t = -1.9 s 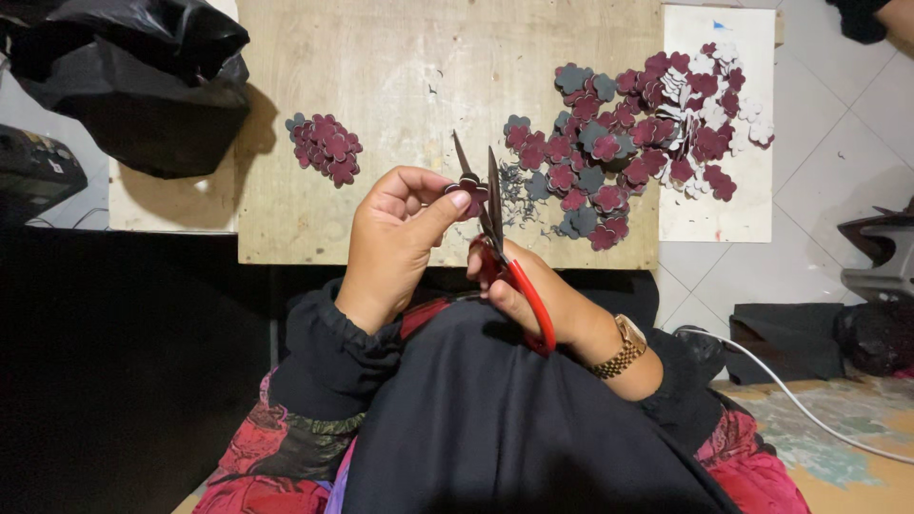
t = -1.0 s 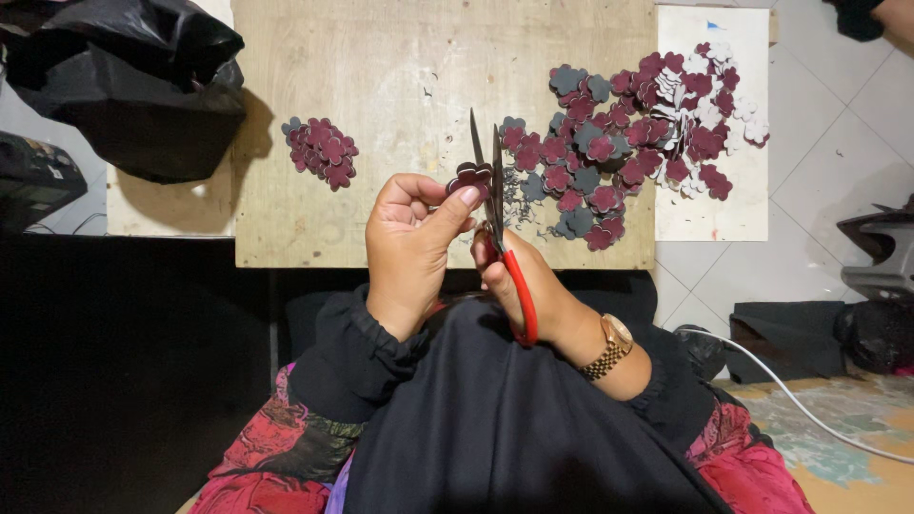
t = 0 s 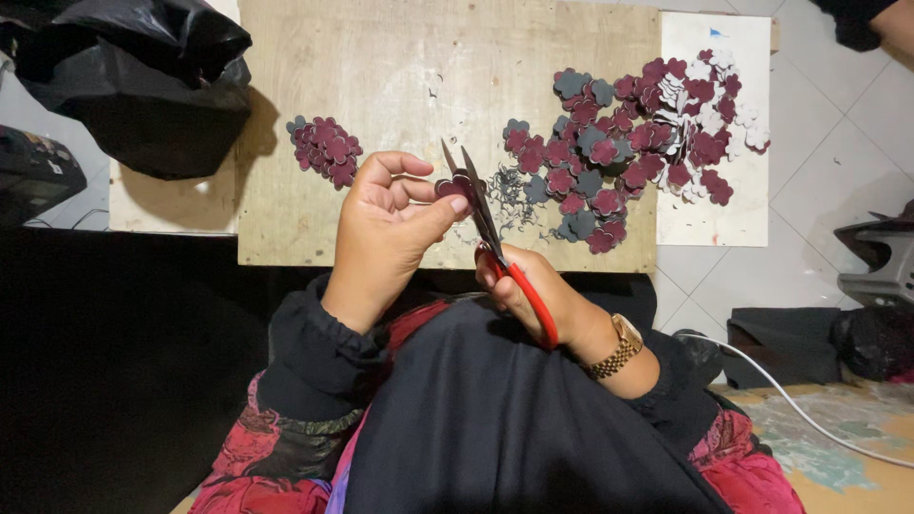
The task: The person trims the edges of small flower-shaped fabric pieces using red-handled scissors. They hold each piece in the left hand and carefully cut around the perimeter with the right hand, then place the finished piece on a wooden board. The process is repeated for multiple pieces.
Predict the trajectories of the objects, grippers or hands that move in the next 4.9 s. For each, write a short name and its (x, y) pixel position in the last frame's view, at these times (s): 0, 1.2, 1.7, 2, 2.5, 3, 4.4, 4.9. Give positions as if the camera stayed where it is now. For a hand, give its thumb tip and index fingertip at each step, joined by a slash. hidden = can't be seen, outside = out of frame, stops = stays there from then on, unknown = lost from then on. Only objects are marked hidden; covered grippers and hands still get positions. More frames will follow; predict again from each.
maroon fabric flower piece: (456, 193) (479, 213) (478, 215) (488, 219) (493, 215) (491, 212) (459, 202) (465, 209)
left hand: (455, 202)/(427, 168) (476, 216)/(467, 203) (472, 219)/(467, 209) (482, 227)/(474, 218) (488, 222)/(485, 221) (488, 219)/(486, 223) (451, 198)/(458, 191) (460, 204)/(460, 196)
right hand: (501, 285)/(490, 287) (516, 291)/(477, 275) (516, 295)/(465, 261) (521, 299)/(471, 271) (523, 289)/(486, 277) (516, 277)/(488, 269) (495, 282)/(487, 272) (500, 295)/(486, 278)

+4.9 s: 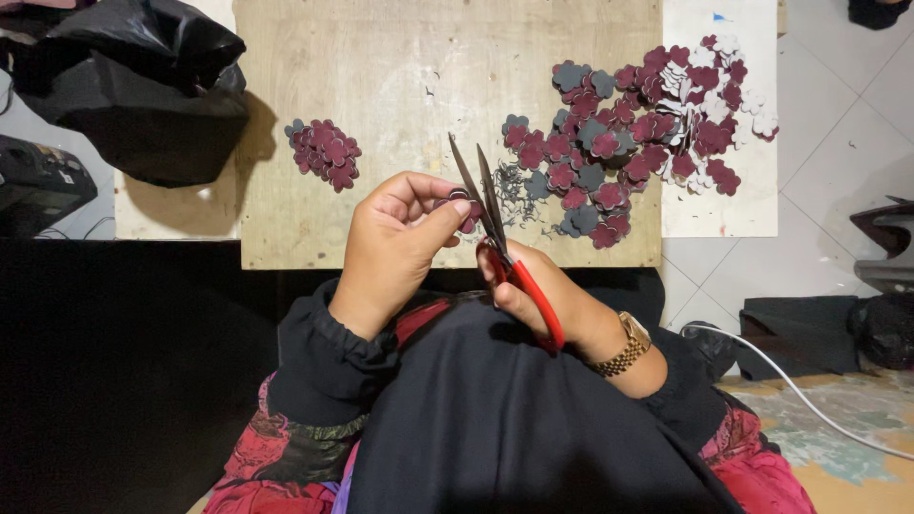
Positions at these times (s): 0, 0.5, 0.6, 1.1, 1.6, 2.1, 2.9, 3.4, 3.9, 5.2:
maroon fabric flower piece: (464, 208) (463, 209) (462, 210) (452, 203) (445, 197) (446, 190) (456, 202) (454, 203) (454, 199) (488, 227)
left hand: (459, 204)/(458, 195) (459, 205)/(459, 196) (459, 205)/(459, 196) (454, 202)/(446, 180) (451, 202)/(433, 166) (442, 197)/(434, 183) (459, 213)/(445, 184) (452, 214)/(430, 166) (448, 211)/(426, 168) (482, 232)/(478, 231)
right hand: (501, 294)/(487, 277) (507, 292)/(492, 279) (506, 292)/(489, 276) (501, 283)/(495, 281) (496, 281)/(499, 284) (495, 279)/(497, 285) (508, 295)/(491, 279) (506, 293)/(496, 285) (498, 288)/(497, 287) (523, 296)/(485, 278)

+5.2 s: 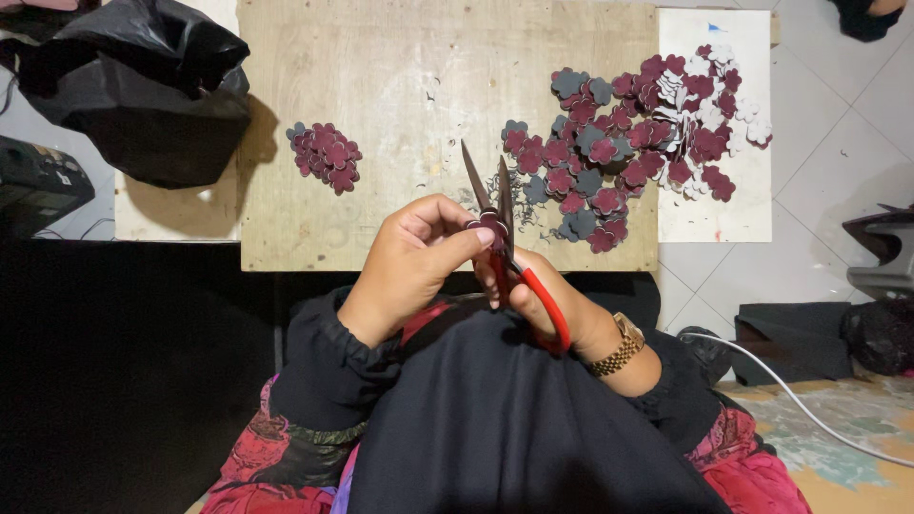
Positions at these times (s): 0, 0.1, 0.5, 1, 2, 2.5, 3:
red-handled scissors: (508, 260) (509, 259) (509, 250) (508, 255) (501, 252) (509, 241) (541, 208)
maroon fabric flower piece: (487, 230) (487, 229) (486, 219) (488, 226) (473, 223) (461, 213) (335, 171)
left hand: (481, 235)/(478, 234) (480, 237)/(476, 236) (479, 223)/(476, 214) (479, 218)/(477, 217) (462, 213)/(462, 210) (456, 210)/(455, 194) (360, 162)/(338, 140)
right hand: (522, 298)/(484, 281) (520, 291)/(485, 278) (513, 284)/(489, 274) (512, 289)/(486, 278) (502, 281)/(497, 287) (506, 256)/(498, 273) (542, 221)/(525, 251)

